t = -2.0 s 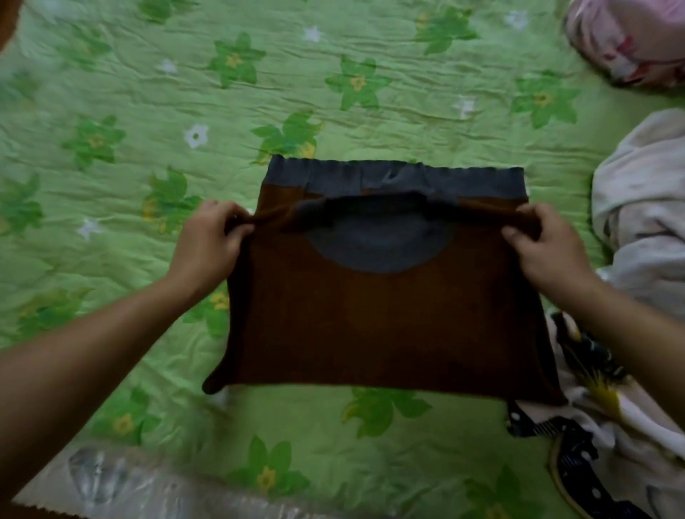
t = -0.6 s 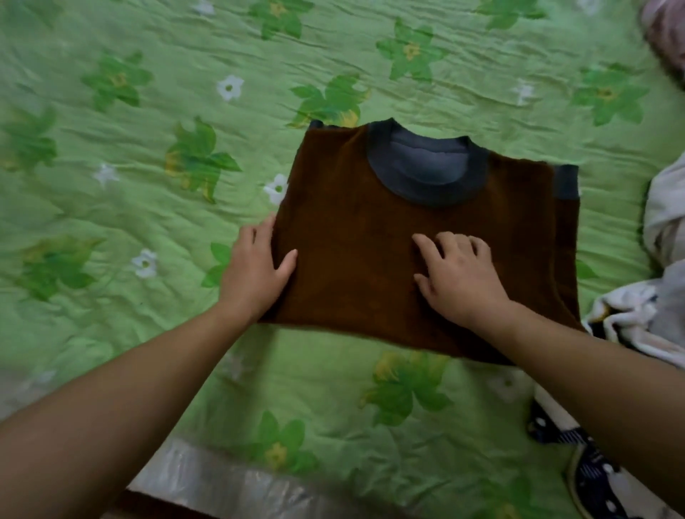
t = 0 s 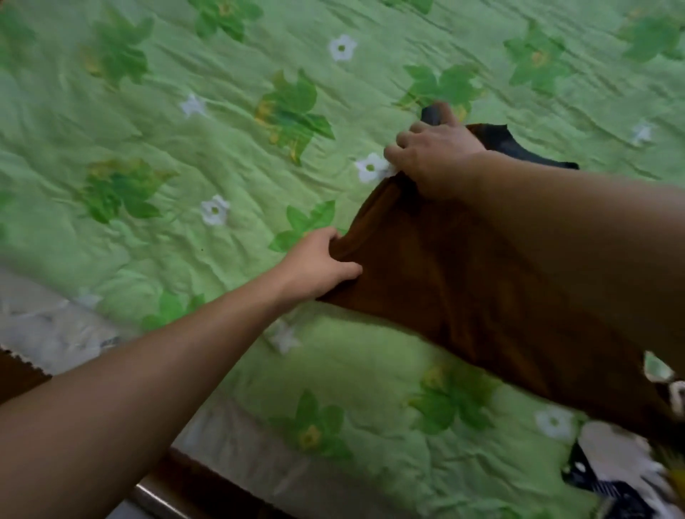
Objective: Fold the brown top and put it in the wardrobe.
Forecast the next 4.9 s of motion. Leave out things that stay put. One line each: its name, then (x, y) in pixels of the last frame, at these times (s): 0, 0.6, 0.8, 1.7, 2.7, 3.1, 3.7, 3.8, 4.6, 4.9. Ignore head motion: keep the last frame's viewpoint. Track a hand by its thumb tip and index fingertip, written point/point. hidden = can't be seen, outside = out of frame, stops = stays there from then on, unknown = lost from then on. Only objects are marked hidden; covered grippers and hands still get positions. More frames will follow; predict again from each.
brown top with grey trim: (471, 284) (575, 277) (539, 280) (479, 281) (427, 275) (433, 282) outside hidden hidden hidden
left hand: (358, 268)/(350, 256) outside (669, 414)/(637, 372) (467, 281)/(439, 245) (379, 245)/(372, 197) (374, 259)/(403, 213) unknown
right hand: (418, 169)/(403, 161) outside (670, 295)/(639, 263) (568, 328)/(586, 296) (498, 288)/(527, 272) (524, 314)/(542, 278) unknown

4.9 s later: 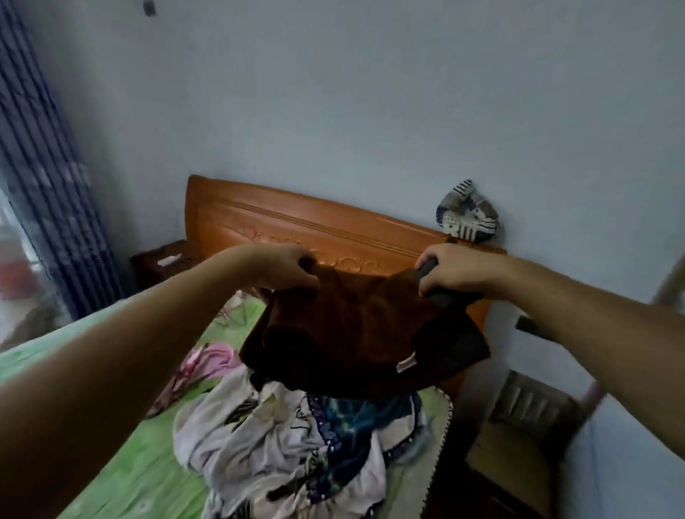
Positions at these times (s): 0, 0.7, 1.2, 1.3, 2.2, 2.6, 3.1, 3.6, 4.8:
brown top with grey trim: (362, 330) (520, 329) outside outside hidden hidden hidden hidden hidden
left hand: (317, 283)/(318, 275) (498, 271)/(507, 265) (666, 349)/outside outside unknown
right hand: (413, 294)/(413, 273) (622, 317)/(631, 314) outside outside unknown

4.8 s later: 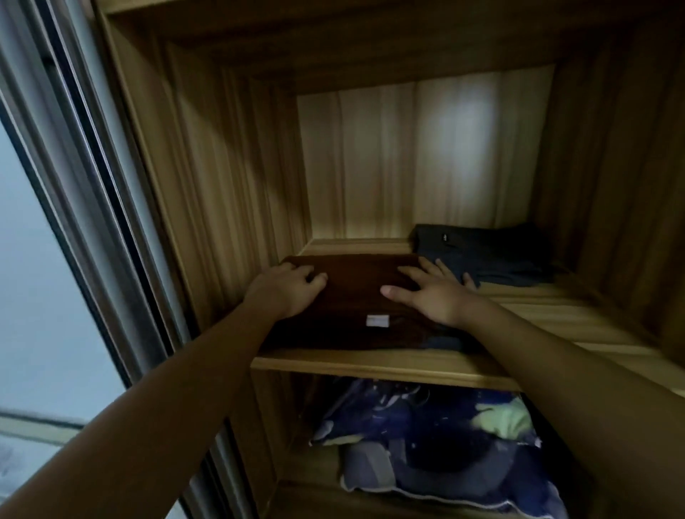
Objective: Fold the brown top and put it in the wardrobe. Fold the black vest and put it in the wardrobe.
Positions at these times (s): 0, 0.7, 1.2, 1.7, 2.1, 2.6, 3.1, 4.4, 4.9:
left hand: (327, 273)/(311, 266) (609, 382)/(613, 345) unknown
right hand: (382, 285)/(397, 267) outside unknown

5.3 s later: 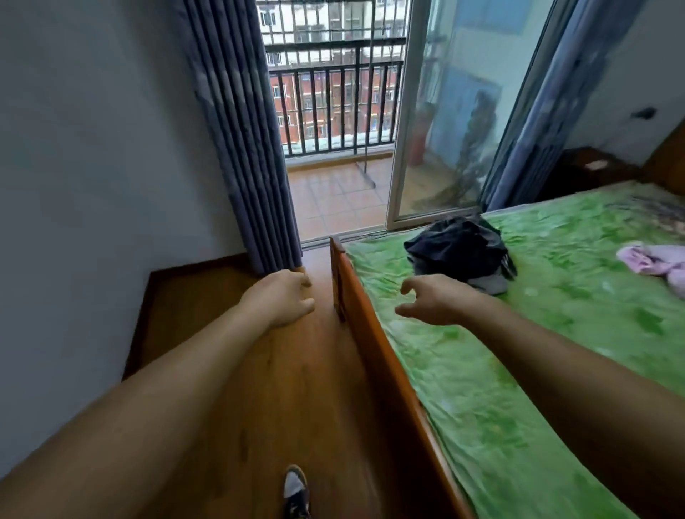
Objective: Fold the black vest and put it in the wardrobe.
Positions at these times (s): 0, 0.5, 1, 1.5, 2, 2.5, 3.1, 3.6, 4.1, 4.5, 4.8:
black and grey vest: (458, 246) (458, 246) (458, 246) (458, 246) (458, 246) (457, 229) (482, 193) (538, 153) (529, 111) (521, 138) (523, 181)
left hand: (316, 296)/(314, 276) (327, 222)/(331, 216) (395, 208)/(400, 206) (407, 229)/(415, 230) (400, 252)/(413, 258) (421, 216)/(425, 213) (466, 116)/(472, 116) (535, 23)/(543, 28) outside outside (522, 55)/(536, 56)
right hand: (393, 308)/(402, 291) (393, 241)/(407, 236) (436, 227)/(447, 230) (443, 246)/(448, 248) (437, 270)/(442, 265) (461, 232)/(459, 226) (543, 149)/(547, 137) (611, 82)/(605, 87) (552, 92)/(572, 78) (530, 131)/(530, 136) (555, 109)/(552, 120)

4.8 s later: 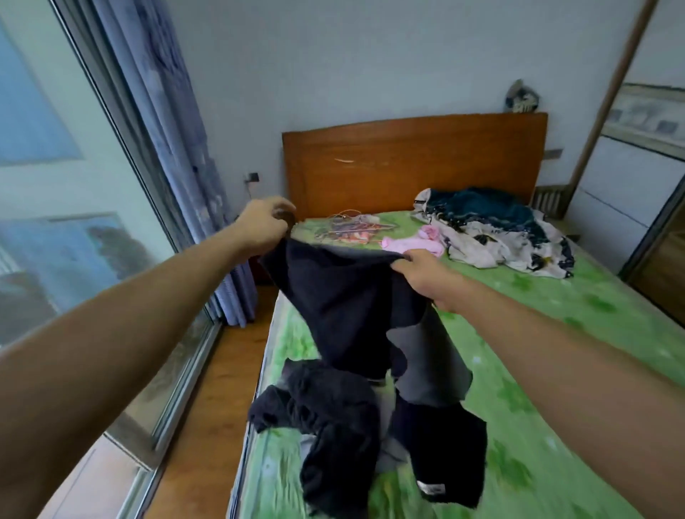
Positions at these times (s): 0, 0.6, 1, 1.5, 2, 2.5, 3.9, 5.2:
black and grey vest: (383, 332) (393, 316) (359, 285) (381, 268) (422, 353) (383, 351) outside outside
left hand: (280, 223)/(294, 215) (383, 283)/(384, 274) (371, 195)/(372, 197) (379, 198)/(375, 197) (384, 278)/(390, 268) (384, 275)/(385, 273) (593, 307)/(610, 288) (587, 226)/(577, 229)
right hand: (392, 263)/(393, 273) (441, 213)/(442, 218) (404, 226)/(419, 253) (389, 252)/(390, 252) (401, 239)/(397, 248) (437, 236)/(442, 251) outside outside

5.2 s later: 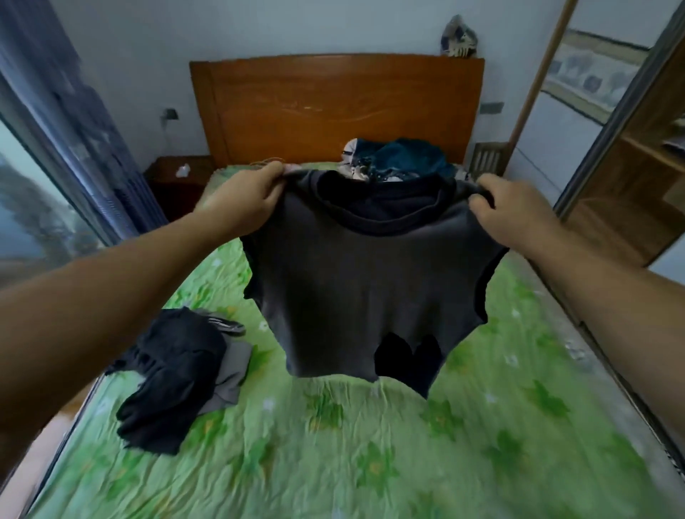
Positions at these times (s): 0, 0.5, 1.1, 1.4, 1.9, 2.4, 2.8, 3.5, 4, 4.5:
black and grey vest: (369, 284) (375, 320) (382, 415) (379, 409) (374, 382) (364, 374) (362, 379) (365, 393) (365, 393) (363, 382)
left hand: (284, 181)/(286, 183) (292, 243)/(290, 246) (260, 289)/(261, 297) (272, 274)/(269, 277) (304, 290)/(302, 293) (312, 275)/(313, 278) (327, 304)/(320, 292) (334, 318)/(326, 304) (327, 405)/(319, 386) (293, 495)/(301, 479)
right hand: (470, 197)/(480, 203) (474, 239)/(480, 244) (513, 281)/(507, 270) (486, 271)/(489, 271) (437, 279)/(436, 284) (405, 273)/(407, 278) (393, 285)/(399, 286) (374, 317)/(382, 305) (398, 401)/(404, 382) (440, 464)/(437, 449)

